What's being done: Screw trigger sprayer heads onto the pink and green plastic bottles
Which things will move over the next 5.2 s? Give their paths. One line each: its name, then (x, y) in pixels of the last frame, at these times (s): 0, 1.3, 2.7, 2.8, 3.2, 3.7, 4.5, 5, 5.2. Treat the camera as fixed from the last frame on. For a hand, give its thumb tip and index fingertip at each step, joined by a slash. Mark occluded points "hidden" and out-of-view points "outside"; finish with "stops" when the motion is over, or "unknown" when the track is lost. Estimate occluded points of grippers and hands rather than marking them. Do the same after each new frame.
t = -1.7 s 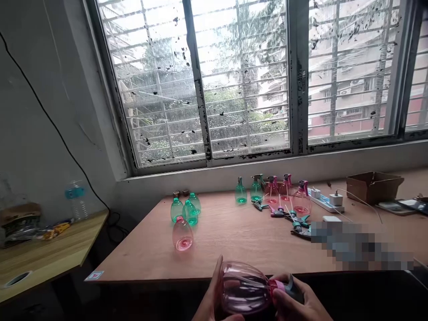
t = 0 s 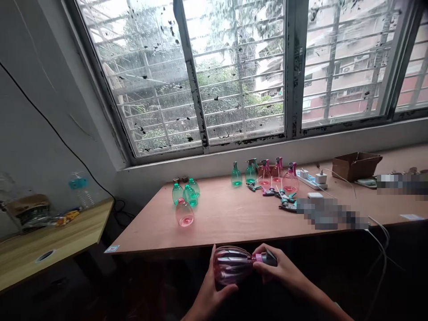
pink plastic bottle: (233, 265) (235, 271) (235, 268) (236, 272) (236, 274) (235, 259) (236, 269) (236, 279) (234, 275)
pink and grey trigger sprayer head: (265, 259) (270, 265) (269, 261) (271, 265) (272, 268) (266, 254) (270, 261) (272, 271) (270, 269)
left hand: (235, 285)/(216, 244) (232, 296)/(215, 248) (232, 293)/(217, 246) (233, 298)/(217, 249) (235, 299)/(217, 251) (233, 282)/(219, 243) (234, 291)/(224, 250) (234, 303)/(219, 255) (233, 302)/(215, 251)
right hand: (254, 263)/(255, 260) (258, 271)/(258, 265) (257, 265)/(258, 263) (259, 269)/(259, 265) (261, 272)/(260, 268) (256, 258)/(257, 256) (259, 265)/(259, 262) (261, 278)/(260, 272) (258, 275)/(258, 270)

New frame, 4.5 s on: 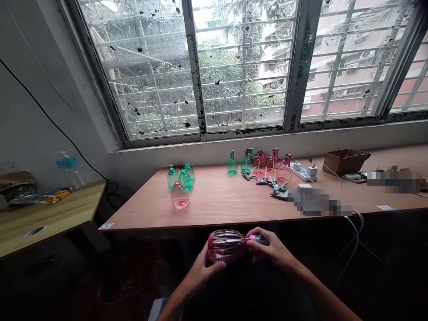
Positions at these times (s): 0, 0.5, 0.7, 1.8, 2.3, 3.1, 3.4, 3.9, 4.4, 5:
pink plastic bottle: (227, 246) (226, 254) (224, 251) (226, 236) (227, 244) (227, 236) (226, 240) (228, 241) (229, 231) (230, 234)
pink and grey trigger sprayer head: (258, 239) (260, 248) (257, 246) (255, 230) (258, 237) (255, 232) (256, 236) (258, 238) (257, 230) (258, 236)
left hand: (224, 264)/(216, 230) (223, 273)/(212, 234) (222, 272)/(207, 230) (219, 247)/(211, 222) (221, 260)/(208, 228) (222, 251)/(210, 222) (221, 251)/(213, 226) (223, 257)/(212, 224) (220, 246)/(213, 219) (220, 250)/(213, 220)
right hand: (248, 242)/(248, 240) (249, 253)/(248, 248) (246, 250)/(246, 247) (246, 232)/(245, 232) (248, 240)/(247, 238) (246, 237)/(246, 233) (246, 241)/(245, 236) (248, 242)/(247, 240) (248, 232)/(247, 231) (250, 235)/(249, 234)

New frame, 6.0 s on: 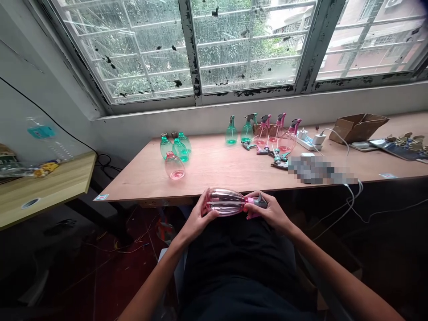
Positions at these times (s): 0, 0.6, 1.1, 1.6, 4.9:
pink plastic bottle: (226, 202) (232, 197) (223, 190) (252, 172) (236, 140)
pink and grey trigger sprayer head: (256, 203) (262, 204) (256, 167) (266, 153) (240, 123)
teal and grey trigger sprayer head: (280, 164) (280, 164) (280, 164) (280, 164) (269, 161)
left hand: (217, 209)/(212, 188) (232, 195)/(225, 181) (212, 193)/(216, 179) (206, 219)/(201, 215) (187, 142)/(180, 140)
right hand: (246, 207)/(245, 202) (255, 198)/(250, 201) (278, 194)/(250, 182) (250, 170)/(255, 160) (267, 168)/(268, 163)

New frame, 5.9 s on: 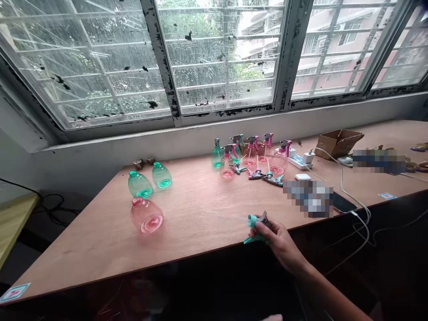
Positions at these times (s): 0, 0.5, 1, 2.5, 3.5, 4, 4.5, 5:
green plastic bottle: (217, 265) (198, 224) (190, 210) (218, 222) (217, 224) stops
teal and grey trigger sprayer head: (258, 226) (266, 216) (260, 203) (248, 217) (247, 220) stops
right hand: (257, 224)/(252, 230) (259, 214)/(257, 205) (253, 201)/(252, 198) (241, 217)/(239, 216) (238, 221)/(238, 218) stops

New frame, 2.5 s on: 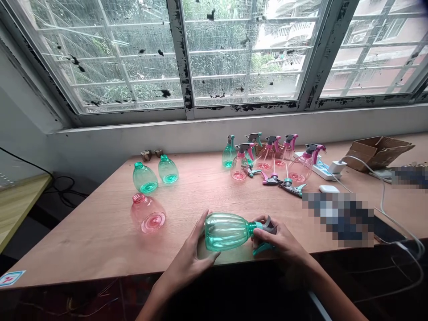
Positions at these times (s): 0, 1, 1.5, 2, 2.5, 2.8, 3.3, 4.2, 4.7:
left hand: (219, 253)/(208, 211) (221, 260)/(200, 210) (220, 258)/(204, 211) (218, 259)/(204, 212) (220, 262)/(206, 214) (221, 266)/(202, 211) (220, 270)/(204, 211) (220, 267)/(203, 212) (218, 264)/(203, 213)

